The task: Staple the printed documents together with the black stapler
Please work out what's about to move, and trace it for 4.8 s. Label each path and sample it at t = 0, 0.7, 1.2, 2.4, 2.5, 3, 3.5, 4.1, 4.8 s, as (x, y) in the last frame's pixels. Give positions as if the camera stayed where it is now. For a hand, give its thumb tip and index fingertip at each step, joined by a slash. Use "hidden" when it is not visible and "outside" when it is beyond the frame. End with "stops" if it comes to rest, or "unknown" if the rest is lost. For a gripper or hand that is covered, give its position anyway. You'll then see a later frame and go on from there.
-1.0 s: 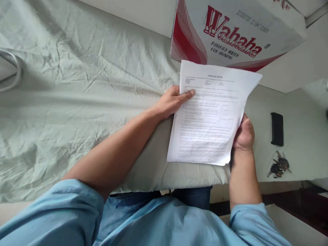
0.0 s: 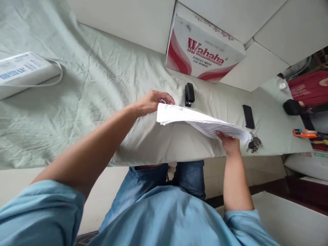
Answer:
stack of printed documents: (202, 123) (208, 107) (213, 112) (205, 134) (207, 134) (207, 134) (211, 133) (208, 133) (202, 134)
left hand: (171, 111)/(173, 105) (181, 108)/(177, 113) (180, 109)/(174, 114) (185, 102)/(187, 104) (184, 107)/(188, 104) (180, 104)/(186, 101) unknown
right hand: (216, 131)/(221, 126) (216, 130)/(222, 124) (215, 137)/(221, 130) (208, 156)/(213, 152) (209, 155)/(214, 151) (209, 154)/(213, 150) (211, 152)/(215, 148) (209, 150)/(213, 145) (196, 158)/(202, 151)

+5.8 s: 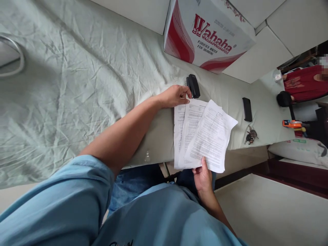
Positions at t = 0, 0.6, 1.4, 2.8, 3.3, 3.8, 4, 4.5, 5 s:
stack of printed documents: (203, 135) (197, 136) (196, 138) (221, 114) (224, 109) (223, 111) (213, 114) (208, 131) (205, 133)
left hand: (187, 103)/(190, 101) (192, 95)/(190, 99) (193, 97)/(192, 98) (189, 104)/(188, 97) (182, 104)/(184, 100) (187, 102)/(179, 99) (190, 98)/(178, 100) (185, 102)/(186, 103) (185, 104)/(183, 107)
right hand: (203, 156)/(201, 154) (195, 162)/(198, 157) (203, 159)/(203, 160) (213, 144)/(217, 136) (216, 138)/(221, 130) (213, 134)/(217, 127) (211, 143)/(215, 133) (209, 153)/(210, 147) (207, 154)/(209, 148)

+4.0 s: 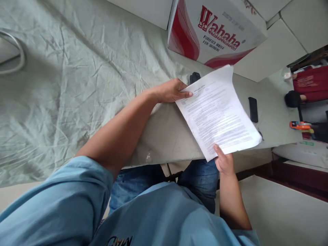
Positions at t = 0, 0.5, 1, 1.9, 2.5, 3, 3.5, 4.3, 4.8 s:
stack of printed documents: (218, 114) (212, 132) (209, 134) (218, 131) (215, 132) (216, 131) (203, 124) (197, 119) (201, 118)
black stapler: (195, 79) (195, 79) (195, 79) (196, 84) (197, 86) (196, 77) stops
left hand: (194, 97)/(182, 98) (189, 101)/(190, 102) (189, 104)/(187, 106) unknown
right hand: (215, 144)/(219, 134) (212, 154)/(213, 148) (210, 155)/(212, 149) (215, 151)/(220, 145) (213, 151)/(217, 144) (209, 157)/(210, 150) (220, 156)/(217, 144) (220, 107)/(221, 107) (223, 107)/(222, 104)

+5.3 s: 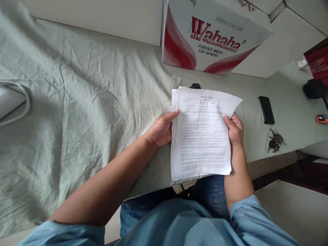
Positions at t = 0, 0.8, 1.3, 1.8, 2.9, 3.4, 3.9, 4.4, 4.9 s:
left hand: (180, 110)/(190, 112) (180, 109)/(191, 110) (185, 115)/(190, 115) (186, 113)/(191, 115) (185, 115)/(190, 114) (189, 118)/(190, 118) (191, 120)/(192, 120) (191, 121)/(193, 120) (193, 121)/(195, 121)
right hand: (226, 116)/(223, 113) (228, 115)/(229, 113) (227, 115)/(227, 114) (224, 116)/(224, 116) (226, 119)/(221, 113) (230, 116)/(225, 119) (229, 117)/(231, 117) stops

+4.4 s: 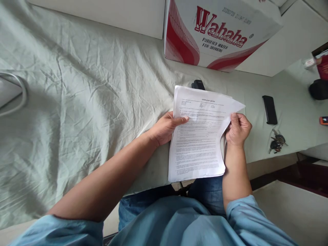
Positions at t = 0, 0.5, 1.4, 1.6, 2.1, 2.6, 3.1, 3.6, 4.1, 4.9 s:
stack of printed documents: (200, 133) (200, 133) (202, 130) (202, 115) (230, 114) (230, 138) (221, 135) (223, 139) (229, 140) (233, 134)
left hand: (193, 119)/(194, 118) (194, 119)/(196, 119) (191, 113)/(194, 116) (181, 103)/(184, 105) (184, 111)/(183, 98) (194, 122)/(185, 124) (189, 116)/(182, 121) (206, 110)/(205, 114) (186, 93)/(191, 83) (187, 98)/(202, 85)
right hand: (233, 113)/(230, 119) (233, 113)/(232, 117) (233, 116)/(225, 112) (245, 139)/(225, 127) (245, 146)/(251, 138) (237, 155)/(237, 147) (230, 163)/(227, 154) (223, 168)/(227, 160) (226, 167)/(229, 165) (230, 163)/(231, 163)

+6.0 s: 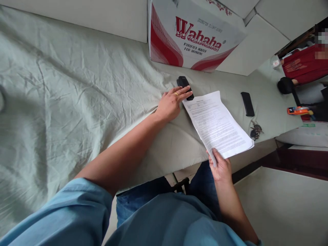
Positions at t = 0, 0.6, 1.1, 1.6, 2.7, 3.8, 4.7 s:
stack of printed documents: hidden (214, 141) (204, 140) (192, 131) (190, 123) (194, 122) (192, 125)
black stapler: (185, 88) (186, 96) (188, 88) stops
left hand: (176, 103)/(191, 94) (177, 103)/(189, 97) (179, 118)/(182, 123) (183, 115)/(179, 111) (163, 94)/(171, 101) (165, 94)/(170, 99) (170, 101)/(170, 104)

